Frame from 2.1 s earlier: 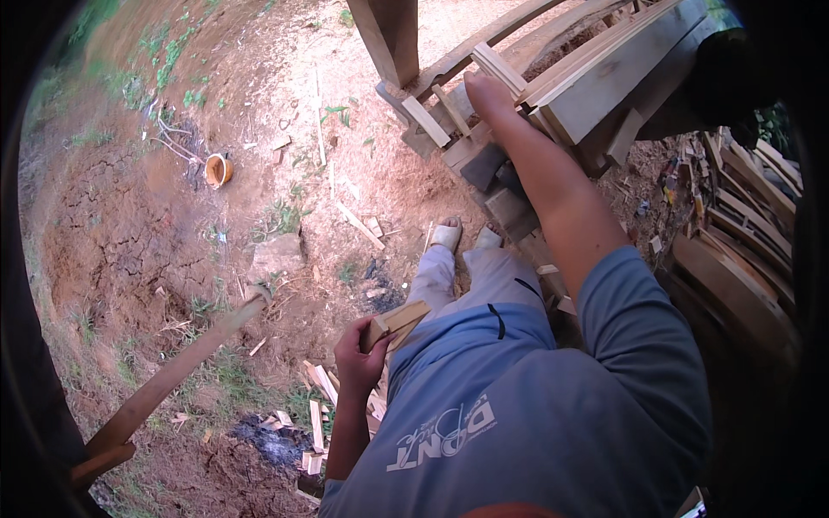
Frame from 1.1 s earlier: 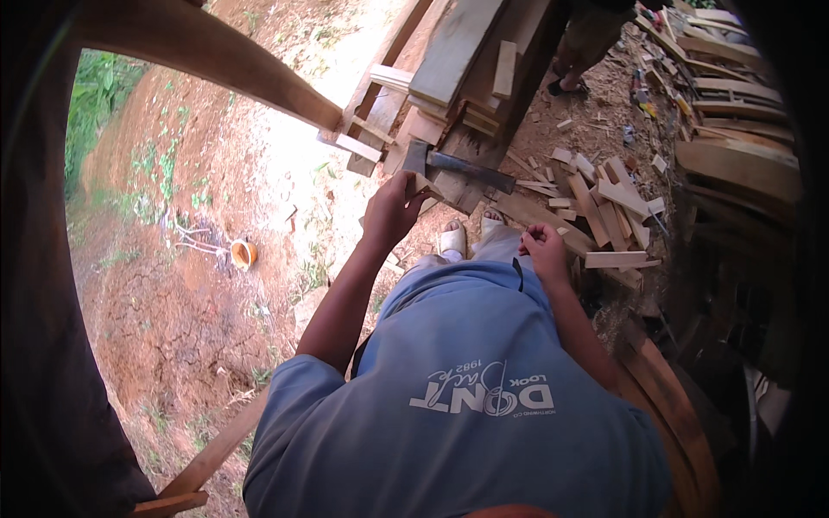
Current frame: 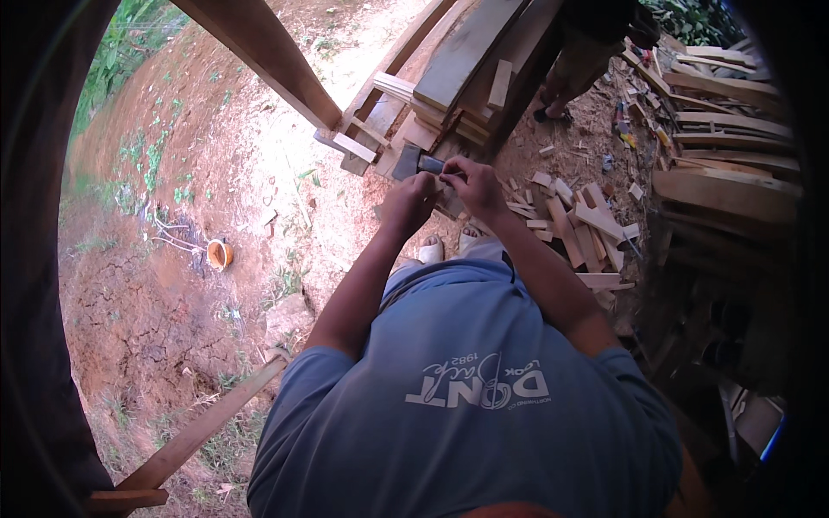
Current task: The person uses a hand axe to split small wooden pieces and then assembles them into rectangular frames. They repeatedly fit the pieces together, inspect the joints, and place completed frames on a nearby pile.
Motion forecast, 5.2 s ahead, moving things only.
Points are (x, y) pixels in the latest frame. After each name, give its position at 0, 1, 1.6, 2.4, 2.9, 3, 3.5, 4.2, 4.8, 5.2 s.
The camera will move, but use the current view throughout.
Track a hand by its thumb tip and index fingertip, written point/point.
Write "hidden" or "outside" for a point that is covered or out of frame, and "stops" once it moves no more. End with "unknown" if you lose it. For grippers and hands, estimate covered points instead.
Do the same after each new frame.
hand axe with dark handle: (429, 164) (429, 164) (429, 164) (429, 164) (429, 164) (429, 164) (429, 164) (429, 164) (475, 167) (469, 199)
right hand: (445, 176)/(447, 170) (446, 179)/(445, 172) (440, 180)/(440, 177) (439, 184)/(437, 178) (443, 182)/(437, 178) (443, 181)/(437, 179) (461, 178)/(459, 169) (451, 184)/(453, 171) (492, 202)/(486, 204) (484, 234)/(479, 234)

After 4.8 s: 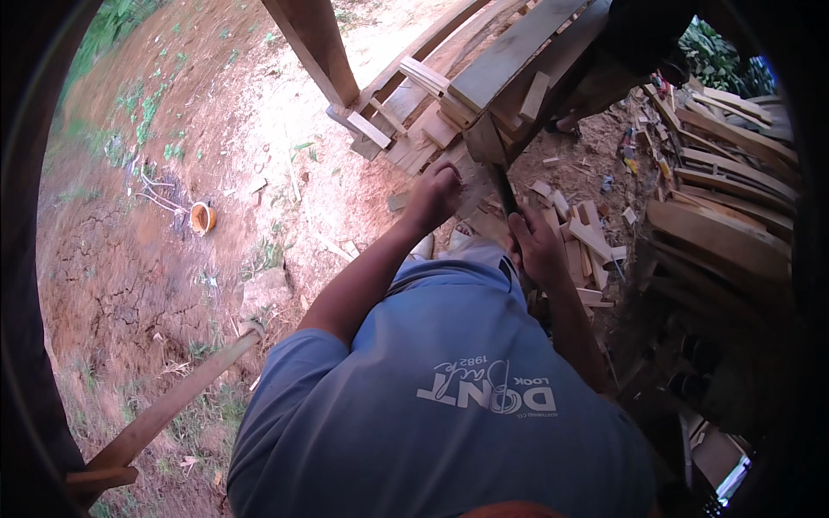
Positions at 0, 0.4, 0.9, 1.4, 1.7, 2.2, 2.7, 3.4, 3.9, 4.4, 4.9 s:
hand axe with dark handle: (499, 175) (486, 206) (484, 215) (486, 214) (491, 211) (504, 213) (481, 211) (487, 208) (483, 212) (488, 210) (516, 222)
right hand: (510, 214)/(502, 213) (496, 244)/(489, 242) (494, 253)/(488, 248) (496, 254)/(491, 250) (501, 252)/(493, 254) (504, 253)/(494, 255) (491, 253)/(487, 256) (497, 250)/(492, 253) (493, 252)/(488, 252) (499, 252)/(491, 250) (513, 265)/(502, 265)

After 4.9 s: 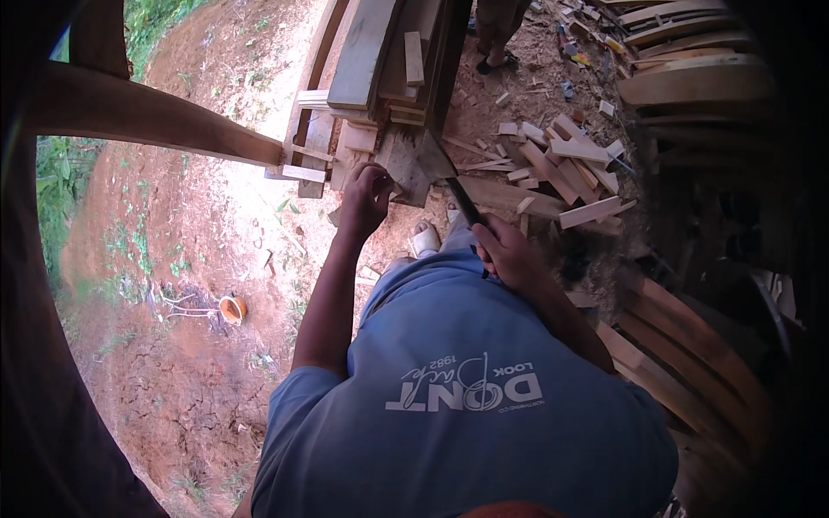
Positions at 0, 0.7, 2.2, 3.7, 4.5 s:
small rectangular wooden frame: (390, 193) (390, 197) (397, 199) (380, 202) (390, 233)
hand axe with dark handle: (455, 186) (422, 192) (426, 183) (483, 191) (435, 167)
left hand: (390, 185)/(385, 176) (387, 181)/(384, 178) (390, 180)/(389, 177) (389, 207)/(384, 183) (387, 200)/(376, 192)
right hand: (475, 228)/(469, 231) (447, 230)/(447, 231) (454, 222)/(449, 225) (494, 235)/(483, 245) (430, 236)/(446, 215)

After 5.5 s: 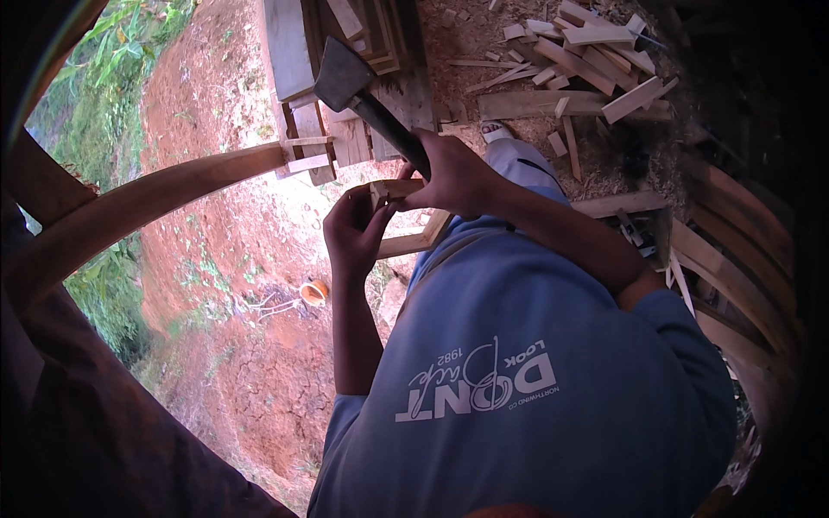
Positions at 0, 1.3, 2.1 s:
small rectangular wooden frame: (405, 218) (414, 217) (378, 198)
hand axe with dark handle: (370, 109) (385, 107) (497, 97)
left hand: (390, 206)/(376, 189) (401, 213)/(390, 193) (376, 209)/(355, 200)
right hand: (401, 210)/(406, 156) (413, 210)/(418, 159) (488, 192)/(503, 152)

